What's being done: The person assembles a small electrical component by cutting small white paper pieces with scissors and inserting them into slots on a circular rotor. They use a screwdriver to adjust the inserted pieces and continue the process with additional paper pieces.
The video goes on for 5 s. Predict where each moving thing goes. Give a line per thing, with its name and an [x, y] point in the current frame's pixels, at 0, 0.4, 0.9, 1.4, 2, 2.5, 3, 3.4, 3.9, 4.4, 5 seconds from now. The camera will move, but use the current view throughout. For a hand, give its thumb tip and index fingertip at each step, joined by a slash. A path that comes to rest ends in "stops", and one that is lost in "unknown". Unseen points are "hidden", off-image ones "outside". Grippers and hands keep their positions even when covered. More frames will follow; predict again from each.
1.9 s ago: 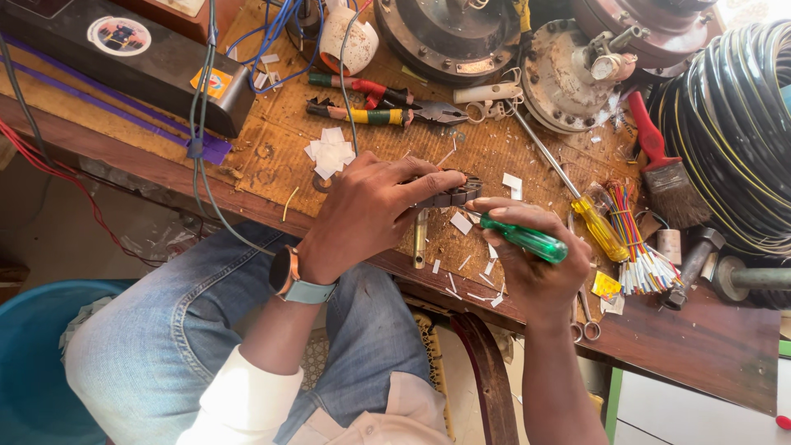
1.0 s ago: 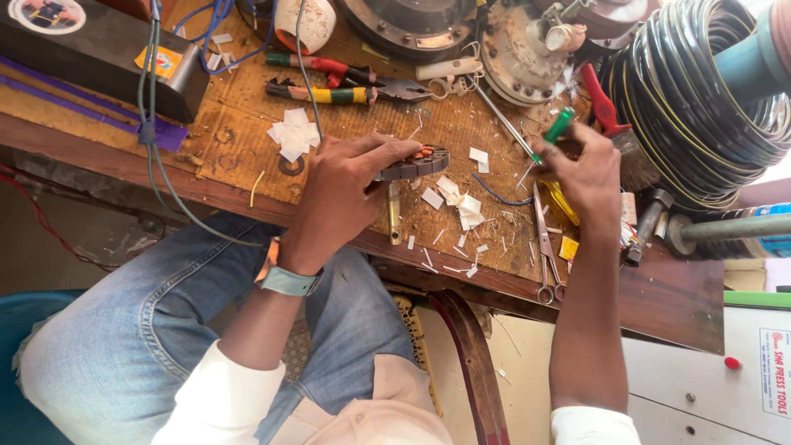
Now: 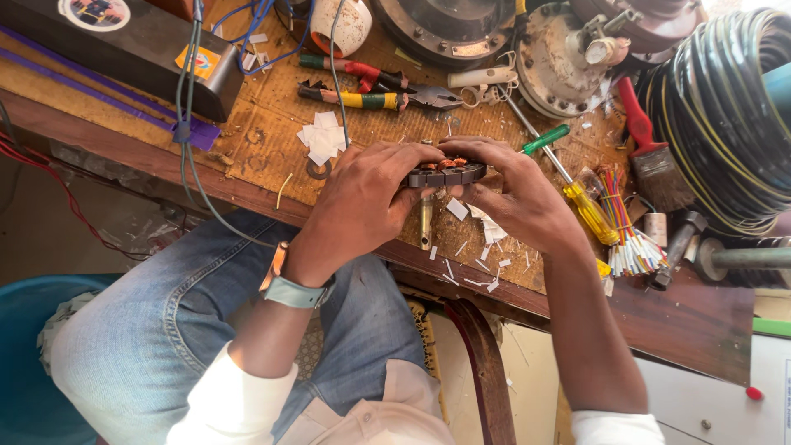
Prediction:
metal scissors: [577, 272] [577, 272] [577, 272] [577, 272] [577, 272] [577, 272] [577, 272] [577, 272] [577, 272] [577, 272] [631, 274]
small white paper piece: hidden hidden hidden hidden [508, 168] [512, 151] [474, 185] [519, 320] [502, 329] [489, 335] [490, 343]
left hand: [419, 190]/[439, 152] [440, 193]/[446, 157] [414, 208]/[406, 161] [401, 218]/[389, 171] [371, 224]/[366, 177] [360, 225]/[353, 179] [374, 253]/[360, 198] [492, 337]/[511, 299] [492, 336]/[499, 326] [497, 344]/[496, 318] [477, 340]/[472, 340]
right hand: [449, 194]/[443, 143] [454, 198]/[450, 143] [469, 209]/[473, 188] [458, 220]/[463, 203] [521, 175]/[521, 158] [515, 161]/[515, 149] [477, 192]/[484, 179] [526, 318]/[536, 222] [509, 348]/[500, 320] [487, 346]/[493, 341] [560, 319]/[579, 314]

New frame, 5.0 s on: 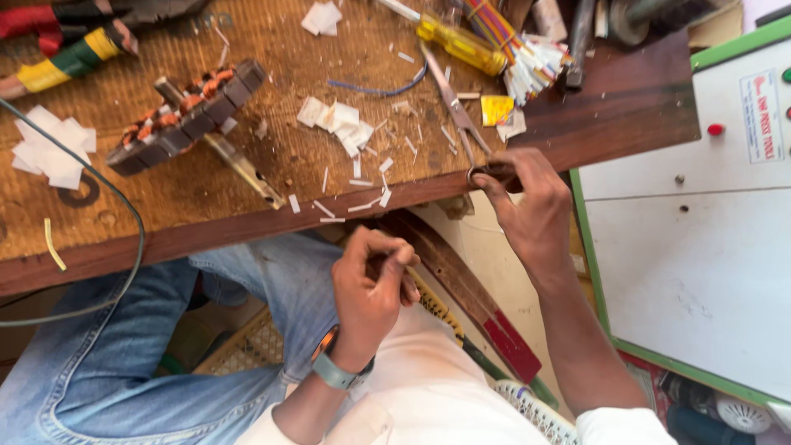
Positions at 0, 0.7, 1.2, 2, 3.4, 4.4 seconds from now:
metal scissors: [461, 117] [452, 283] [395, 297] [395, 287] [436, 274] [476, 229]
small white paper piece: [417, 243] [417, 256] [393, 244] [396, 246] [356, 225] [409, 245]
left hand: [404, 246]/[400, 248] [409, 250]/[413, 243] [387, 234]/[389, 236] [387, 237]/[390, 238] [345, 218]/[353, 218] [410, 256]/[403, 240]
right hand: [480, 175]/[498, 159] [464, 353]/[451, 314] [435, 376]/[402, 318] [437, 371]/[400, 305] [447, 332]/[442, 316] [415, 254]/[426, 234]

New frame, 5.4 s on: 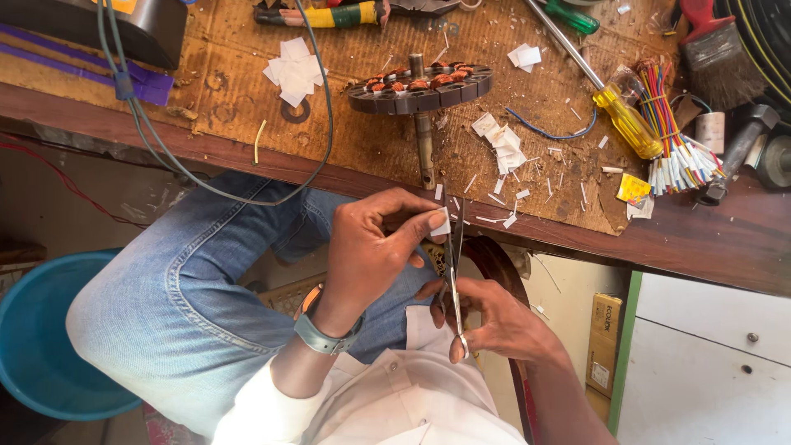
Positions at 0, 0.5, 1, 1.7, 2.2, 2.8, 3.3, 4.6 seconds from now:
metal scissors: [452, 274] [459, 280] [451, 271] [468, 278] [630, 238] [474, 280] [464, 278] [590, 156]
small white paper piece: [440, 222] [446, 229] [436, 222] [450, 228] [471, 213] [473, 226] [457, 230] [451, 201]
left hand: [438, 215]/[440, 211] [444, 219]/[443, 218] [433, 212]/[436, 216] [446, 216]/[449, 221] [464, 221]/[466, 216] [457, 224]/[464, 209] [449, 229]/[452, 220] [443, 200]/[441, 193]
right hand: [444, 362]/[423, 302] [452, 366]/[430, 312] [453, 356]/[442, 325] [470, 348]/[470, 334] [531, 260]/[538, 228] [456, 368]/[448, 311] [448, 363]/[449, 320] [620, 200]/[622, 176]

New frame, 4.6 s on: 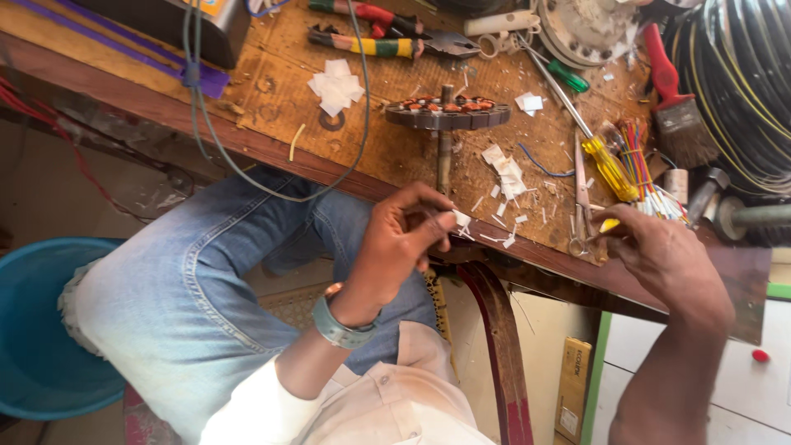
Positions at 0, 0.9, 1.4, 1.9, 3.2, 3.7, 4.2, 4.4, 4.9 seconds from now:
small white paper piece: [460, 219] [479, 243] [465, 243] [462, 240] hidden hidden [453, 239] [440, 233] [438, 240]
left hand: [454, 217]/[451, 212] [470, 244]/[473, 240] [457, 247]/[453, 239] [460, 244]/[450, 245] [454, 234]/[455, 216] [459, 239]/[456, 230] [451, 235]/[443, 238] [435, 231]/[426, 233] [440, 238]/[436, 232]
right hand: [601, 238]/[603, 217] [486, 241]/[494, 239] [470, 237]/[478, 241] [468, 242]/[477, 238] [469, 234]/[473, 226] [463, 243]/[473, 238] [458, 242]/[466, 235] [445, 238]/[446, 229] [444, 234]/[445, 231]

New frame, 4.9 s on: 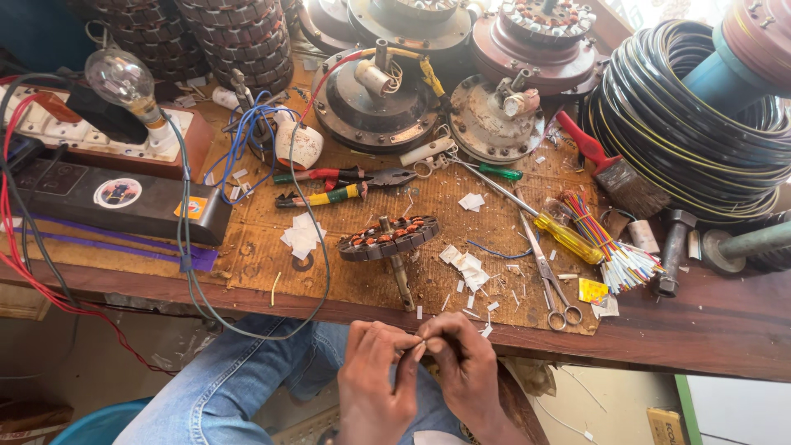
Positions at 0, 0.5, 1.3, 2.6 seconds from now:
small white paper piece: [422, 346] [421, 355] hidden [415, 249]
left hand: [417, 347]/[411, 342] [423, 373]/[415, 349] [429, 387]/[422, 380] [399, 238]/[397, 212]
right hand: [426, 338]/[429, 335] [429, 348]/[430, 343] [444, 378]/[440, 374] [424, 243]/[426, 245]

